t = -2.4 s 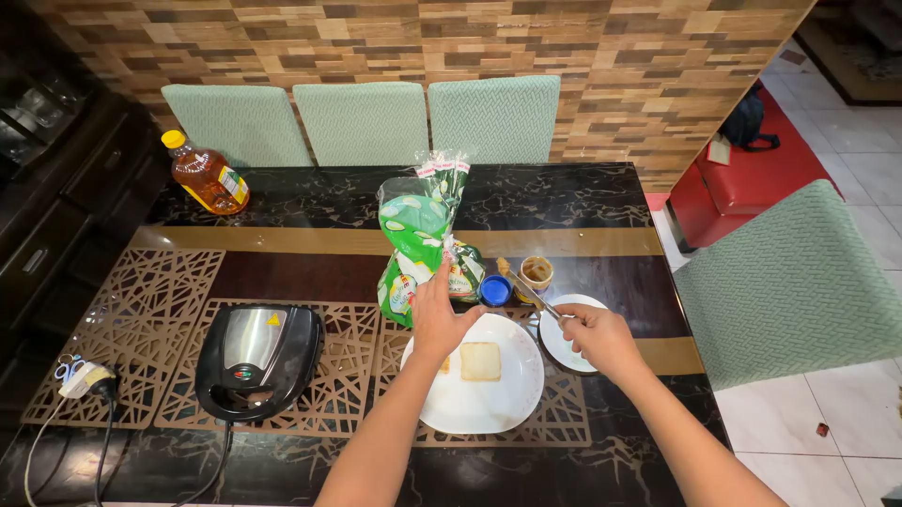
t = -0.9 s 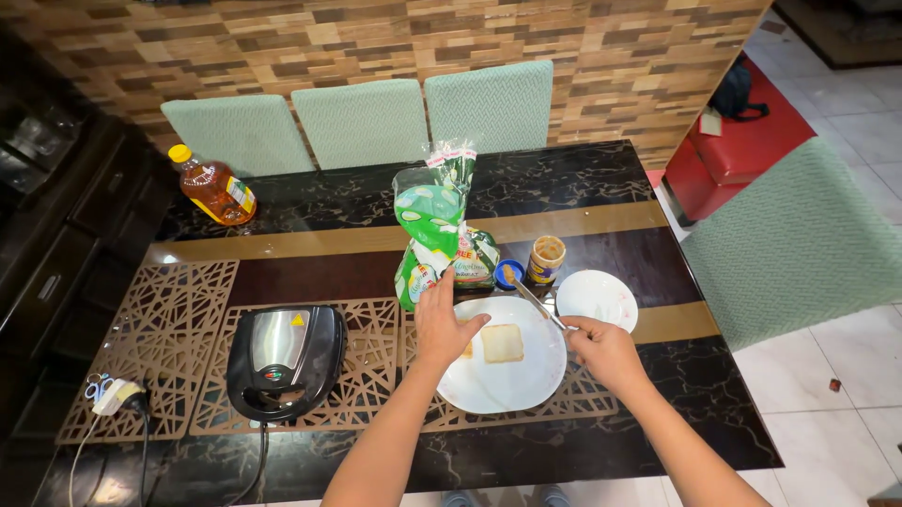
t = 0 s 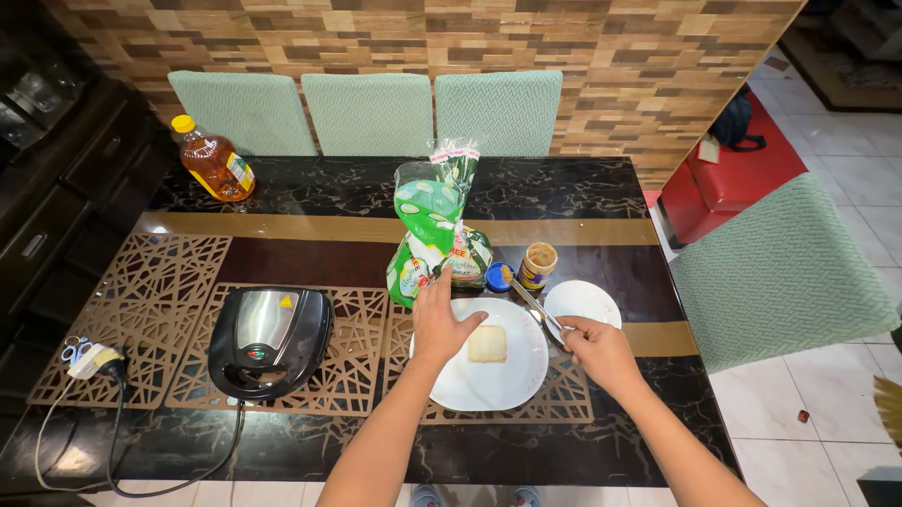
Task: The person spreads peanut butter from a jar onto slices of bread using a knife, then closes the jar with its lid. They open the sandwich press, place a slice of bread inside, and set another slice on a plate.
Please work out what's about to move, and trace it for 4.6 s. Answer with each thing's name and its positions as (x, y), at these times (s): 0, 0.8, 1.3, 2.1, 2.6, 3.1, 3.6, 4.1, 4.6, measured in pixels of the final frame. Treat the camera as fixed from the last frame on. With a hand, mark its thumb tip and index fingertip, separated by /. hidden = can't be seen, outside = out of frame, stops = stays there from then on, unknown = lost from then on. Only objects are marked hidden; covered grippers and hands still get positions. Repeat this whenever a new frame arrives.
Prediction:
metal table knife: (537, 306) (536, 306) (528, 308) (527, 326) (527, 335) (530, 339) (530, 339) (530, 332) (540, 317)
slice of white bread: (486, 344) (486, 344) (486, 344) (485, 332) (485, 326) (484, 327) (480, 320) (485, 308) (492, 290)
left hand: (484, 317)/(445, 266) (477, 333)/(460, 319) (477, 358)/(464, 356) (479, 353)/(465, 353) (482, 353)/(466, 349) (479, 353)/(466, 348) (479, 337)/(475, 339) (472, 323)/(473, 307) (478, 297)/(477, 284)
right hand: (564, 334)/(555, 323) (564, 333)/(554, 323) (557, 339)/(546, 328) (554, 353)/(546, 342) (555, 361)/(547, 351) (556, 367)/(548, 356) (556, 366)/(548, 355) (558, 360)/(550, 349) (566, 346)/(558, 333)

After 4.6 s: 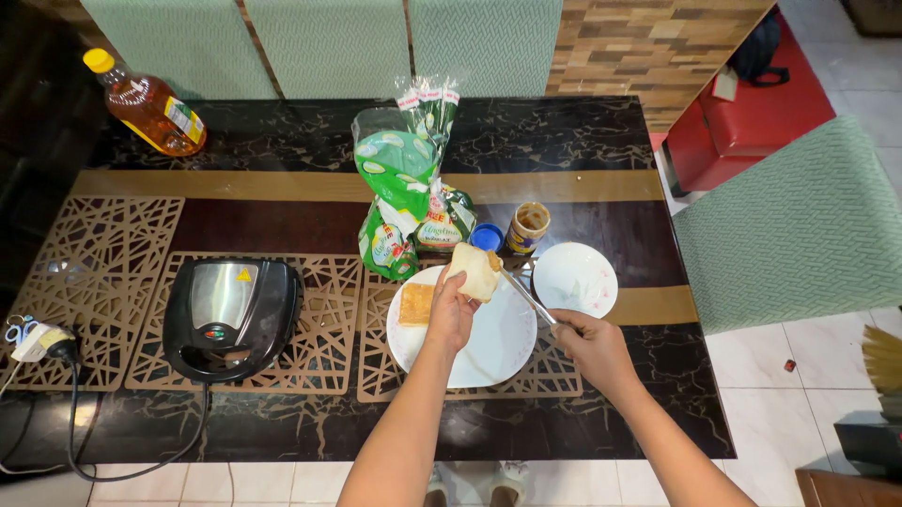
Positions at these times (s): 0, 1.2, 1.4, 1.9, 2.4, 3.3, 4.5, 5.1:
metal table knife: (528, 297) (533, 285) (535, 284) (555, 285) (548, 277) (537, 288) (547, 273) (548, 253)
slice of white bread: (474, 272) (476, 262) (474, 260) (471, 260) (480, 257) (486, 254) stops
left hand: (461, 274)/(461, 257) (447, 252)/(466, 242) (445, 251)/(465, 240) (440, 250)/(460, 238) (447, 245)/(473, 235) (450, 245)/(482, 234) (446, 243)/(476, 227) (445, 240)/(476, 224)
right hand: (556, 330)/(548, 314) (562, 324)/(553, 299) (565, 326)/(556, 300) (587, 324)/(583, 300) (571, 307)/(569, 294) (562, 313)/(557, 299) (575, 296)/(570, 285) (577, 278)/(573, 265)

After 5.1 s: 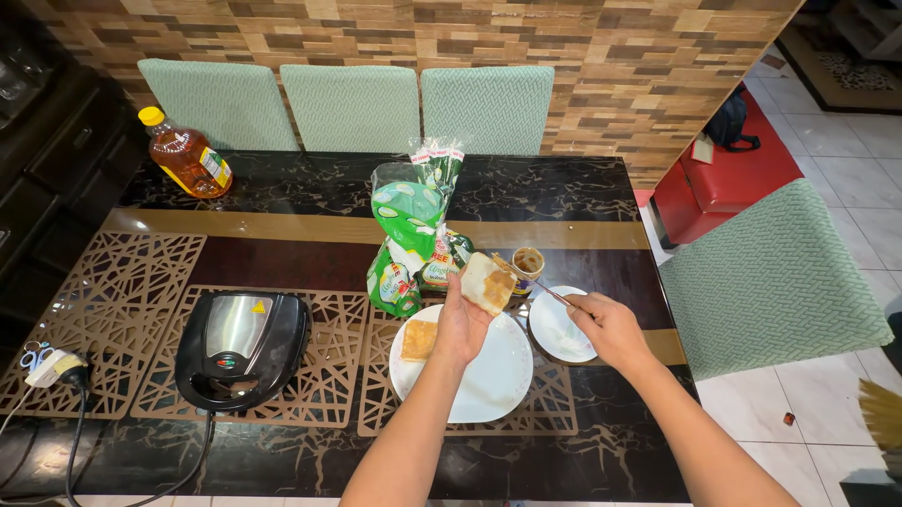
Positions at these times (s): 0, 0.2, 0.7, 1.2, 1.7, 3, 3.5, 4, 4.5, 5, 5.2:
metal table knife: (544, 289) (542, 287) (541, 290) (548, 299) (554, 290) (526, 294) (518, 300) (510, 302) (503, 307) stops
left hand: (449, 274)/(478, 260) (450, 273)/(480, 259) (455, 273)/(485, 260) (448, 272)/(481, 261) (441, 278)/(477, 265) (443, 277)/(473, 254) (436, 279)/(472, 259) (418, 282)/(475, 258) stops
right hand: (571, 312)/(566, 301) (568, 311)/(564, 299) (565, 312)/(562, 297) (575, 320)/(568, 304) (583, 319)/(580, 305) (547, 316)/(544, 305) (540, 323)/(536, 310) (536, 326)/(532, 311) (530, 332)/(525, 318) (528, 337)/(523, 322) (530, 340)/(524, 324)

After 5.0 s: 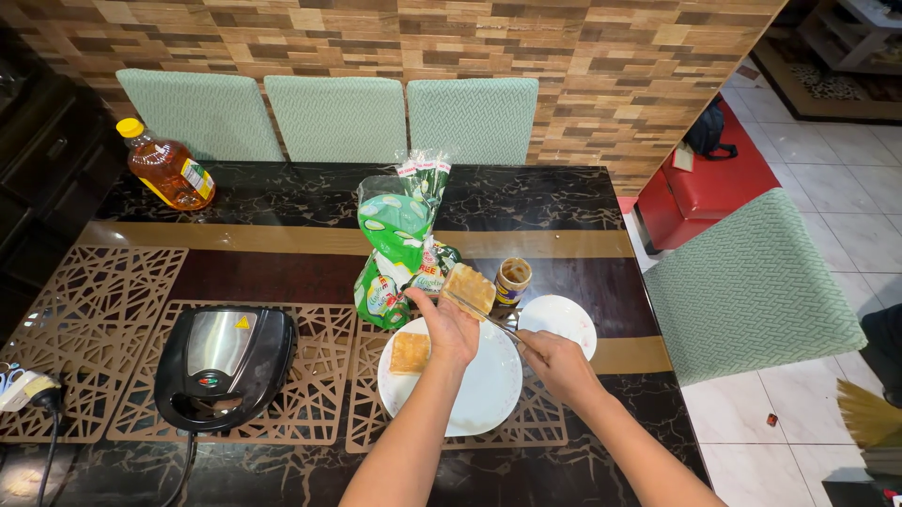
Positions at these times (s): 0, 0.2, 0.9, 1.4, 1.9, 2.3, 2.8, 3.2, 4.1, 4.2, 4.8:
metal table knife: (492, 321) (493, 323) (514, 316) (517, 315) (524, 310) (531, 310) (524, 312) (524, 315) (514, 331) (514, 333) (523, 328)
slice of white bread: (468, 292) (468, 291) (467, 286) (465, 284) (465, 286) (466, 288) (467, 289) (468, 286) (468, 273) stops
left hand: (405, 294)/(462, 270) (402, 294)/(462, 270) (396, 292)/(462, 263) (393, 293)/(457, 262) (391, 294)/(457, 262) (390, 294)/(458, 262) (392, 295)/(459, 264) (391, 291)/(456, 257) (390, 279)/(452, 245) stops
right hand: (520, 350)/(515, 334) (522, 352)/(516, 336) (540, 338)/(534, 327) (541, 337)/(538, 326) (549, 332)/(545, 320) (553, 333)/(550, 321) (548, 338)/(547, 326) (547, 347)/(546, 331) (539, 364)/(538, 344) (540, 366)/(538, 347) (551, 359)/(549, 340)

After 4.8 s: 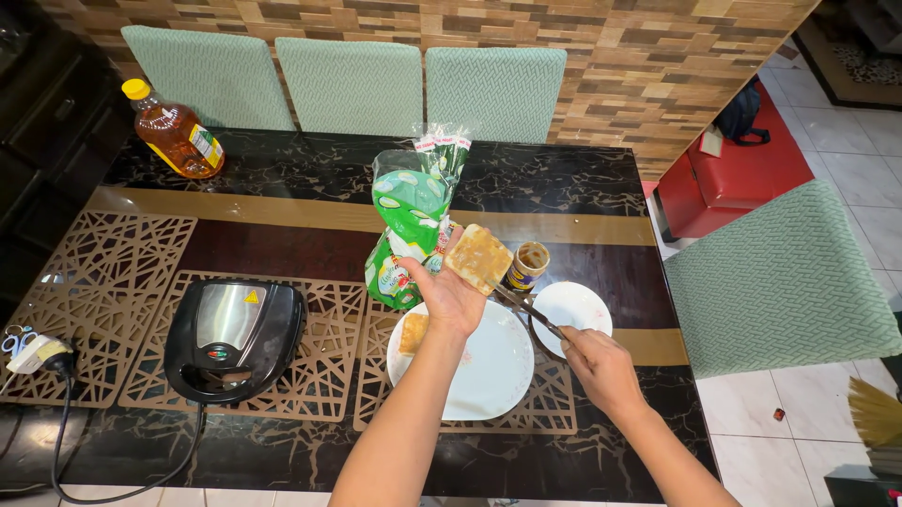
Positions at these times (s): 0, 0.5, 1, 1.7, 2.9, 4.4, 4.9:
left hand: (398, 262)/(462, 228) (397, 264)/(457, 235) (396, 265)/(458, 237) (398, 269)/(457, 240) (395, 273)/(452, 238) stops

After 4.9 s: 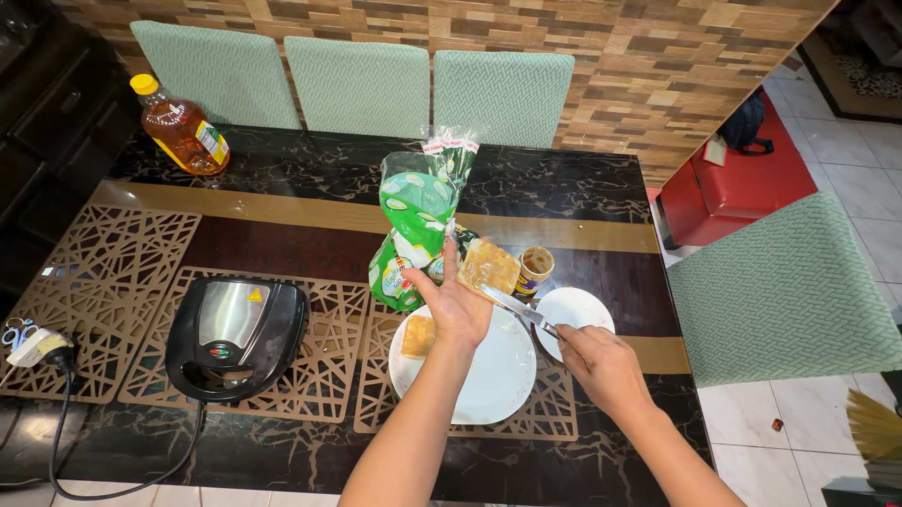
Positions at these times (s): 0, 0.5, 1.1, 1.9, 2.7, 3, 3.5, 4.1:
metal table knife: (533, 315) (540, 319) (537, 314) (542, 300) (539, 296) stops
slice of white bread: (489, 269) (482, 269) (487, 267) (495, 284) (486, 281) (477, 277) (480, 281) (465, 276)
left hand: (401, 273)/(453, 238) (394, 273)/(448, 240) (398, 270)/(463, 235) (409, 280)/(489, 253) (401, 282)/(476, 249) (393, 279)/(471, 243) (405, 283)/(474, 252) (388, 280)/(459, 242)
right hand: (562, 347)/(561, 329) (572, 351)/(569, 331) (566, 344)/(566, 326) (568, 328)/(565, 310) (560, 325)/(562, 309) (556, 329)/(558, 312) stops

